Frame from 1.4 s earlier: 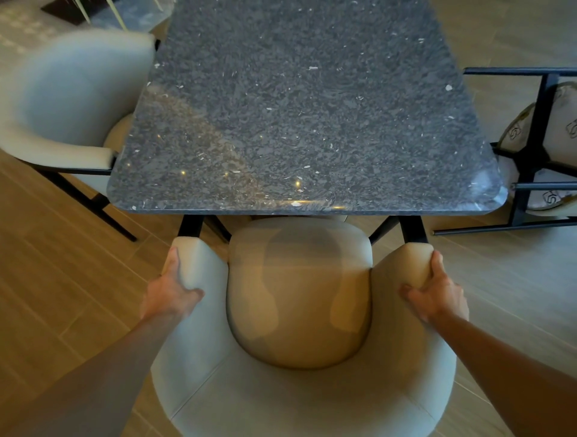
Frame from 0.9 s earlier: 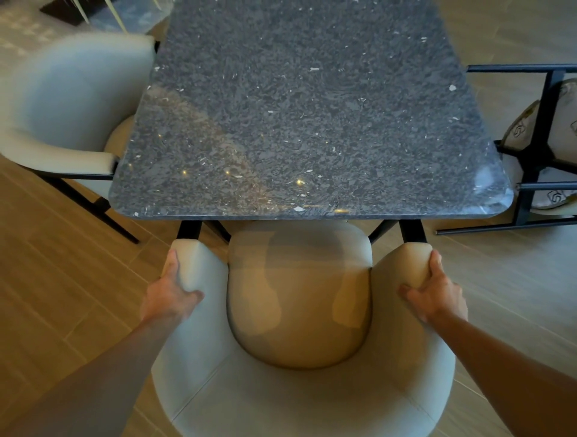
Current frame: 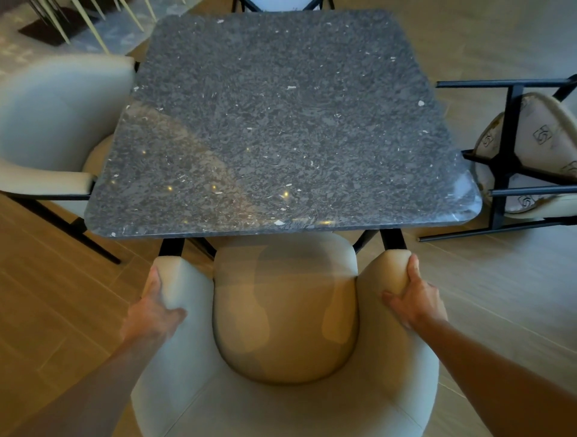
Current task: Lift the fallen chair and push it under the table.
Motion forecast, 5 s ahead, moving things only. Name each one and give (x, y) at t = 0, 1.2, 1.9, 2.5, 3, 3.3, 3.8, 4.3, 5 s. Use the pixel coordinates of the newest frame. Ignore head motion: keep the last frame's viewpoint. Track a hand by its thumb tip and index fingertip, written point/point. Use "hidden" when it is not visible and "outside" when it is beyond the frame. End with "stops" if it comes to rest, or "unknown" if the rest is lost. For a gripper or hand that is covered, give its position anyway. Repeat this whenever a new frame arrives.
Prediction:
beige armchair with black legs: (285, 333) (295, 317) stops
left hand: (187, 306)/(150, 265) (209, 277)/(166, 246) (376, 193)/(311, 204) unknown
right hand: (381, 291)/(416, 252) (372, 267)/(404, 239) outside/(549, 287) unknown

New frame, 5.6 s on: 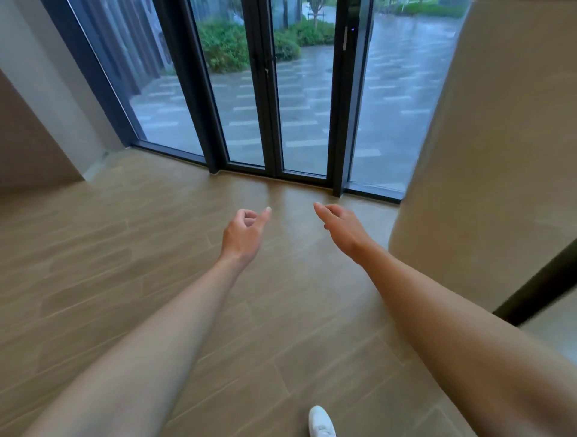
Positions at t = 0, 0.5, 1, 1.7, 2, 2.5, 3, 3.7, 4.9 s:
left hand: (268, 209)/(260, 221) (135, 194)/(133, 207) outside outside outside outside outside outside outside
right hand: (316, 203)/(315, 210) (174, 172)/(179, 182) outside/(6, 242) outside outside outside outside outside outside

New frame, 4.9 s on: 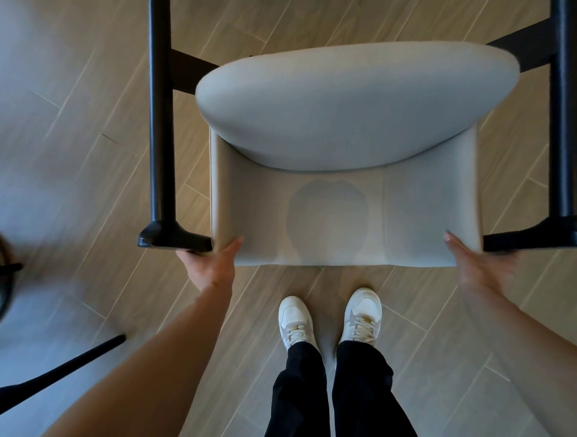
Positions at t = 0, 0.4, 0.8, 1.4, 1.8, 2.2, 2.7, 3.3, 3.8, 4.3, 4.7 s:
beige armchair with black legs: (347, 162) (346, 163) (346, 161) (340, 162) (340, 142) (343, 87) (346, 38) outside outside outside outside
left hand: (238, 236)/(201, 239) (235, 241)/(208, 242) (234, 242)/(207, 242) (232, 242)/(206, 242) (215, 216)/(181, 215) (176, 119)/(137, 129) outside outside unknown
right hand: (448, 227)/(490, 236) (452, 225)/(488, 235) (453, 227)/(485, 233) (450, 230)/(476, 239) (495, 197)/(525, 209) outside outside outside unknown

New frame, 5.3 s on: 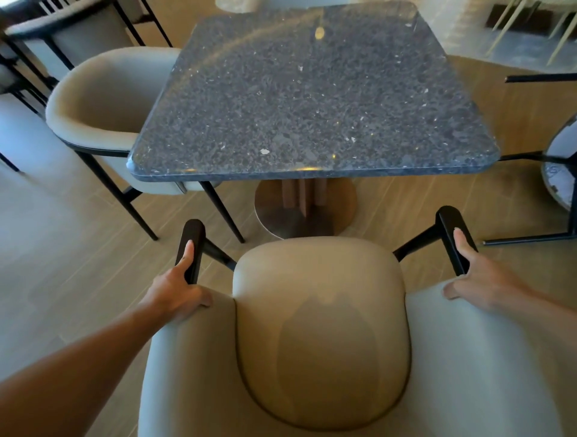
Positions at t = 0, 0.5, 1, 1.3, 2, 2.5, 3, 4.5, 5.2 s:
beige armchair with black legs: (323, 365) (317, 350) (316, 340) (316, 329) (312, 320) (310, 317) (313, 320) (312, 270) (308, 256)
left hand: (210, 295)/(191, 239) (212, 285)/(193, 234) (218, 276)/(202, 228) (220, 273)/(201, 227) (230, 269)/(205, 219) (225, 273)/(205, 218) (223, 275)/(207, 219) (226, 224)/(215, 193) (228, 236)/(196, 193)
right hand: (443, 294)/(456, 225) (424, 277)/(433, 217) (420, 271)/(431, 216) (407, 263)/(433, 214) (406, 258)/(440, 214) (405, 257)/(439, 212) (408, 266)/(438, 215) (404, 220)/(424, 190) (403, 234)/(438, 193)

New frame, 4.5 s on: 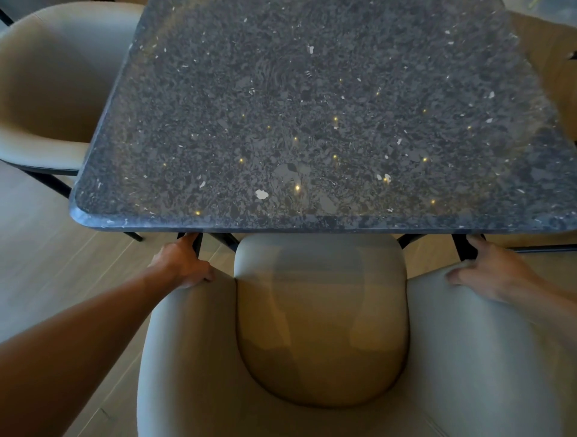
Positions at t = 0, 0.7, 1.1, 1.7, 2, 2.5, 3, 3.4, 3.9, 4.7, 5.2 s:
beige armchair with black legs: (323, 347) (321, 354) (320, 360) (311, 359) (310, 359) (311, 358) (312, 359) (312, 360) (311, 357) (313, 365) (313, 365)
left hand: (212, 275)/(197, 228) (214, 310)/(166, 253) (206, 322)/(169, 258) (188, 321)/(157, 256) (188, 320)/(157, 255) (192, 318)/(159, 253) (202, 314)/(163, 255) (190, 313)/(165, 257) (191, 309)/(167, 254) (225, 281)/(177, 253) unknown
right hand: (443, 278)/(469, 234) (448, 318)/(504, 266) (452, 324)/(504, 267) (449, 325)/(490, 267) (447, 323)/(486, 266) (446, 320)/(490, 264) (439, 318)/(489, 264) (445, 317)/(487, 263) (444, 315)/(488, 261) (447, 290)/(494, 243) unknown

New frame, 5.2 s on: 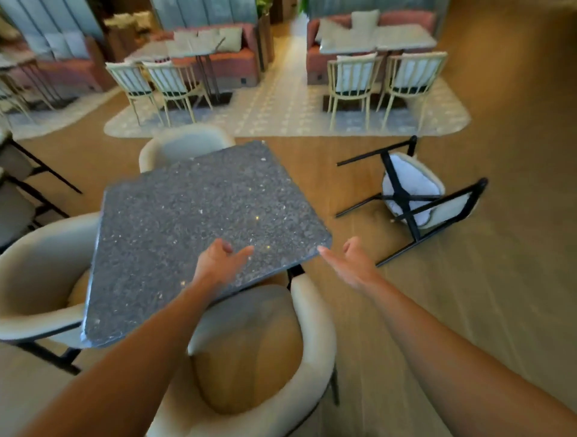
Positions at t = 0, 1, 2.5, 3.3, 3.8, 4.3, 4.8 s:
left hand: (252, 246)/(234, 255) outside outside outside (563, 45)/(555, 57) (512, 85)/(510, 94) (487, 112)/(490, 122)
right hand: (320, 247)/(342, 252) outside outside outside outside (514, 74)/(502, 80) (472, 94)/(460, 99)

